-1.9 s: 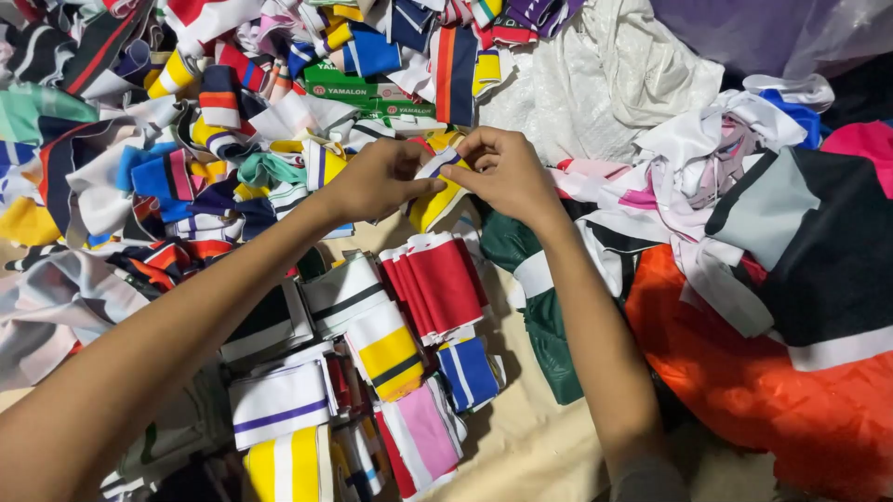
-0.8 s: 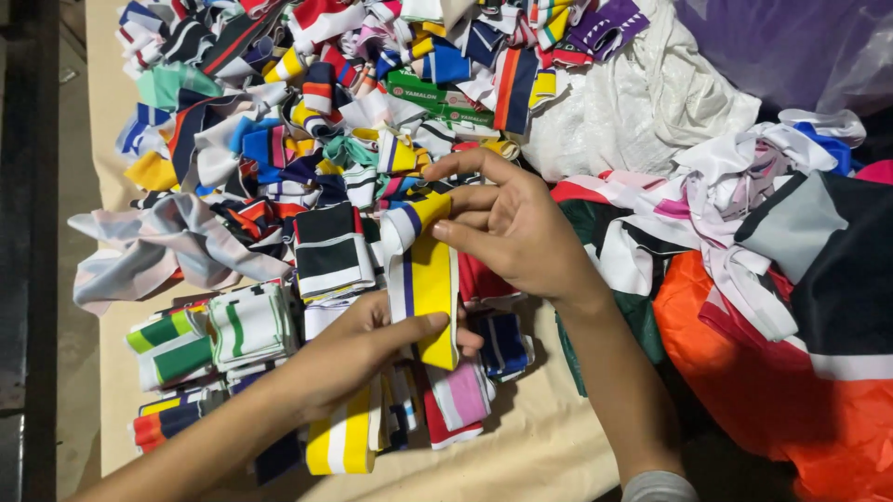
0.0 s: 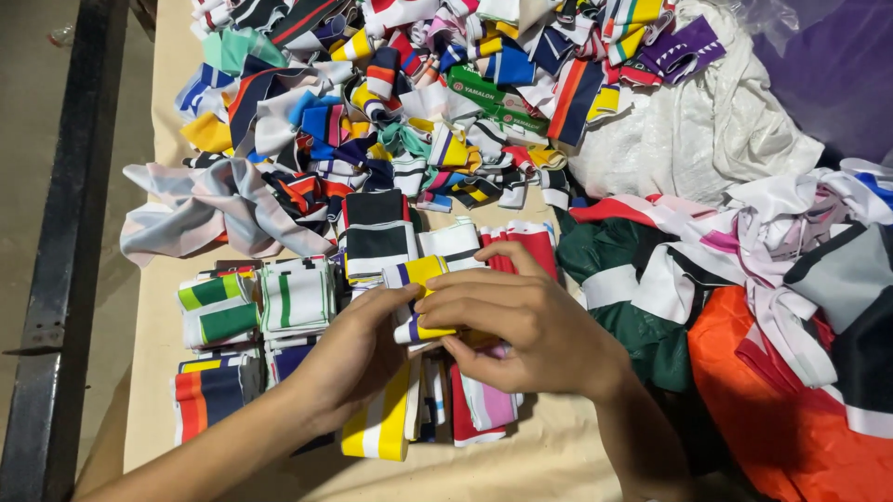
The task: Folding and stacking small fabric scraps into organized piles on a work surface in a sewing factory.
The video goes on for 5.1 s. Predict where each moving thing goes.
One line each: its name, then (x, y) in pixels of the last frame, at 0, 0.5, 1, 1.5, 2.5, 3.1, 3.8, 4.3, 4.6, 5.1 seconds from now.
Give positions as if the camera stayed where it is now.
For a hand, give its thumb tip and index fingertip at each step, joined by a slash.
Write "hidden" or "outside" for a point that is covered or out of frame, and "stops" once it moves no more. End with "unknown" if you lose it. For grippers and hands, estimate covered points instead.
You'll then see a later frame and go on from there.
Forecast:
yellow and white fabric strip with purple stripe: (421, 297) (456, 320) (506, 266) (491, 327) (485, 310) (473, 306) stops
yellow and white fabric strip with purple stripe: (371, 103) (371, 103) (371, 103) (371, 103) (371, 103) (371, 103) (369, 103) (367, 98) (381, 85) (395, 122)
left hand: (417, 290)/(417, 293) (475, 350)/(450, 287) (509, 281)/(504, 290) (457, 306)/(459, 282) (473, 375)/(475, 343) (371, 173)/(381, 135) (366, 122)/(354, 100) (368, 116)/(369, 97) (386, 112)/(371, 99) (392, 129)/(377, 122)
right hand: (446, 332)/(424, 325) (457, 290)/(455, 275) (528, 280)/(523, 234) (506, 318)/(495, 302) (479, 307)/(475, 298) (426, 179)/(417, 145) (390, 135)/(395, 109) (364, 127)/(379, 112) (384, 112)/(388, 91) (407, 107)/(415, 90)

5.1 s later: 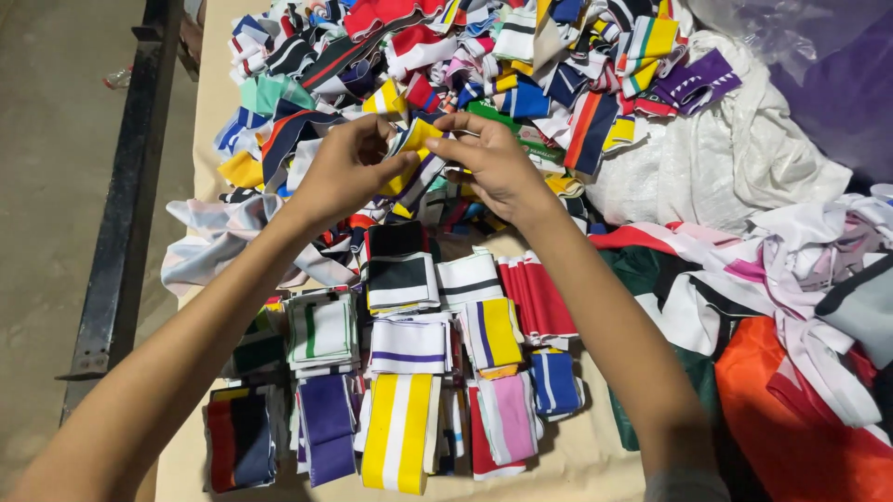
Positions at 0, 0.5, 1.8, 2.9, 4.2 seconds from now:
yellow and white fabric strip with purple stripe: (414, 156) (420, 172) (389, 170) (416, 139) (432, 196)
left hand: (412, 162)/(398, 156) (409, 154)/(402, 158) (378, 131)/(378, 158) (395, 91)/(409, 137) (459, 199)/(421, 50)
right hand: (426, 141)/(433, 125) (438, 143)/(435, 124) (414, 171)/(399, 161) (421, 145)/(419, 123) (457, 135)/(420, 135)

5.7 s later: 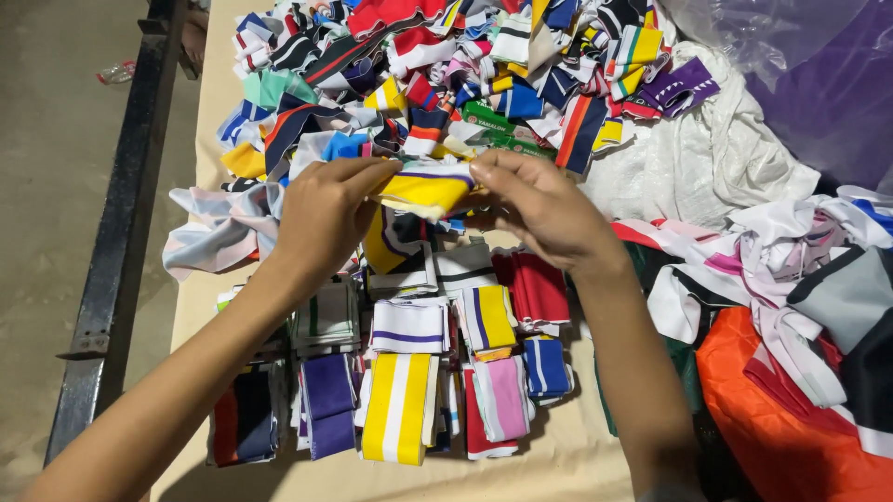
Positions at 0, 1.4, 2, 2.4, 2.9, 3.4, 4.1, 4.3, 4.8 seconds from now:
yellow and white fabric strip with purple stripe: (423, 191) (445, 275) (431, 301) (439, 328) (437, 334) (444, 316) (465, 276) (422, 314) (413, 307)
left hand: (372, 187)/(396, 170) (454, 292)/(466, 297) (453, 318)/(431, 244) (454, 354)/(467, 330) (470, 360)/(478, 333) (468, 354)/(444, 363) (426, 310)/(505, 363) (415, 278)/(432, 291) (408, 287)/(430, 242)
right hand: (484, 168)/(470, 181) (460, 299)/(457, 272) (471, 295)/(467, 289) (476, 317)/(463, 309) (467, 317)/(451, 311) (486, 288)/(472, 282) (491, 278)/(484, 267) (438, 351)/(432, 337) (446, 331)/(441, 315)

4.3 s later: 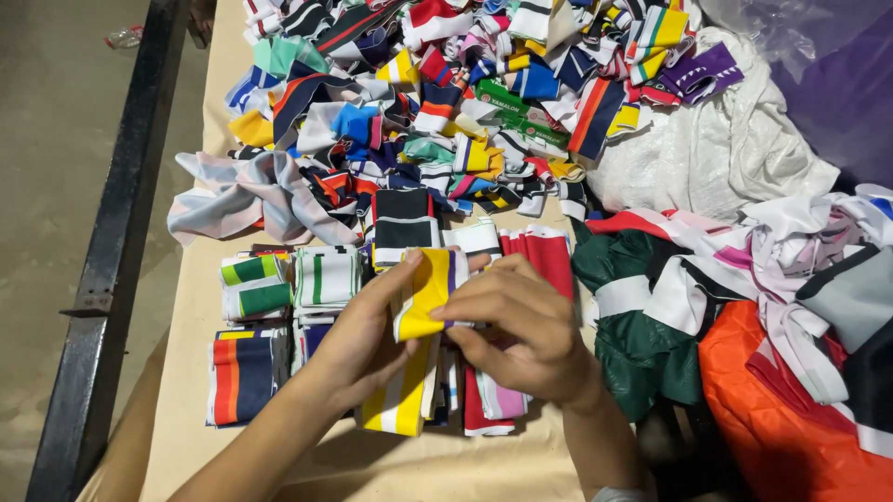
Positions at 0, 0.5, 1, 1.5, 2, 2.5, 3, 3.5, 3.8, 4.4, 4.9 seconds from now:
yellow and white fabric strip with purple stripe: (428, 291) (420, 286) (407, 285) (399, 284) (416, 292) (421, 299) (445, 299) (431, 298) (389, 289) (317, 278) (469, 258)
left hand: (422, 256)/(439, 271) (415, 264)/(439, 221) (409, 255)/(401, 201) (406, 254)/(392, 200) (400, 254)/(437, 220) (456, 322)/(455, 229) (456, 307)/(460, 234) (436, 310)/(446, 301) (377, 312)/(375, 292) (261, 288)/(261, 253) (362, 311)/(366, 290)
right hand: (444, 328)/(438, 315) (453, 310)/(449, 293) (449, 317)/(441, 304) (454, 313)/(443, 299) (450, 291)/(438, 279) (443, 287)/(439, 255) (467, 287)/(451, 266) (450, 296)/(447, 280) (408, 297)/(406, 276) (313, 267)/(302, 262) (472, 243)/(464, 237)

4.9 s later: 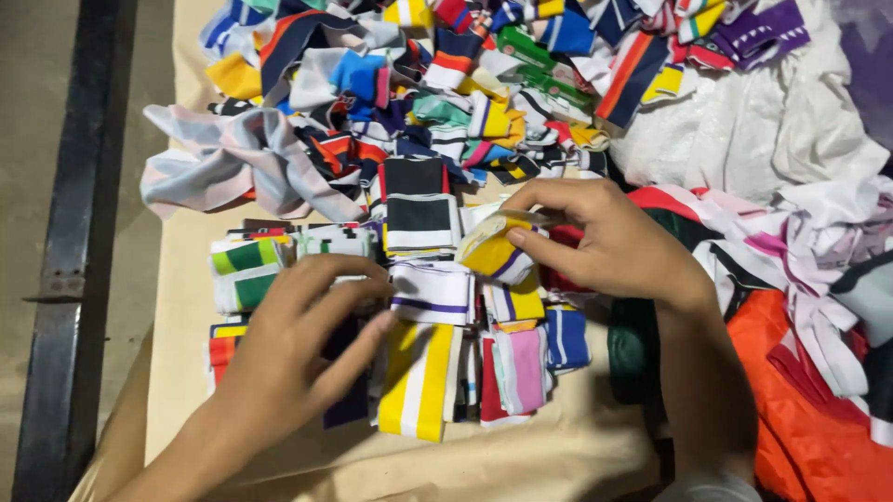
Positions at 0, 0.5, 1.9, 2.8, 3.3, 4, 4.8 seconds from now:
yellow and white fabric strip with purple stripe: (498, 247) (527, 283) stops
black fabric strip with yellow stripe: (513, 169) (513, 169) (513, 169) (513, 169) (525, 159) (553, 104) (538, 133)
left hand: (386, 318)/(389, 292) (528, 381)/(530, 308) (526, 383)/(530, 307) (546, 216)/(534, 203) (500, 166)/(506, 151) (571, 45)/(554, 62) (514, 119)/(517, 85)
right hand: (509, 235)/(498, 227) (525, 270)/(514, 261) (524, 265)/(528, 261) (592, 168)/(588, 157) (539, 177)/(541, 163) (540, 160)/(528, 145) (549, 86)/(529, 79)

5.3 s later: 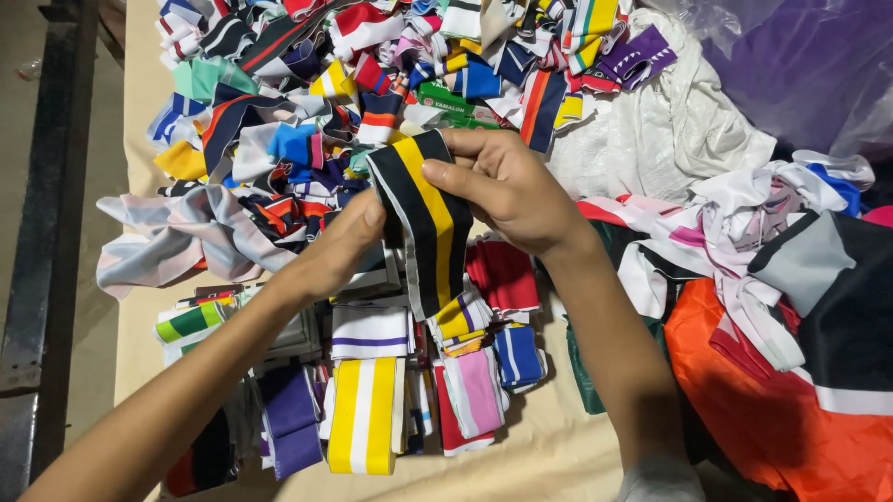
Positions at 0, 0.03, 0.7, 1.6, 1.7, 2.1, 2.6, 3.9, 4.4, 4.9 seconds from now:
black fabric strip with yellow stripe: (426, 216) (424, 216) (420, 222) (413, 313) (409, 330) (377, 349) (346, 333) (353, 347) (201, 412) (180, 445)
left hand: (396, 200)/(441, 170) (391, 201)/(444, 178) (437, 249)/(464, 261) (419, 345)/(451, 349) (414, 346)/(454, 365) (331, 307)/(400, 299) (346, 319)/(372, 303) (353, 350)/(378, 312) (198, 437)/(183, 402) (162, 475)/(148, 445)
right hand: (414, 163)/(390, 147) (414, 162)/(391, 147) (431, 151)/(408, 147) (422, 220)/(428, 215) (417, 256)/(427, 247) (391, 369)/(395, 354) (374, 374)/(377, 365) (367, 327)/(363, 308) (194, 380)/(193, 369) (188, 412)/(192, 390)

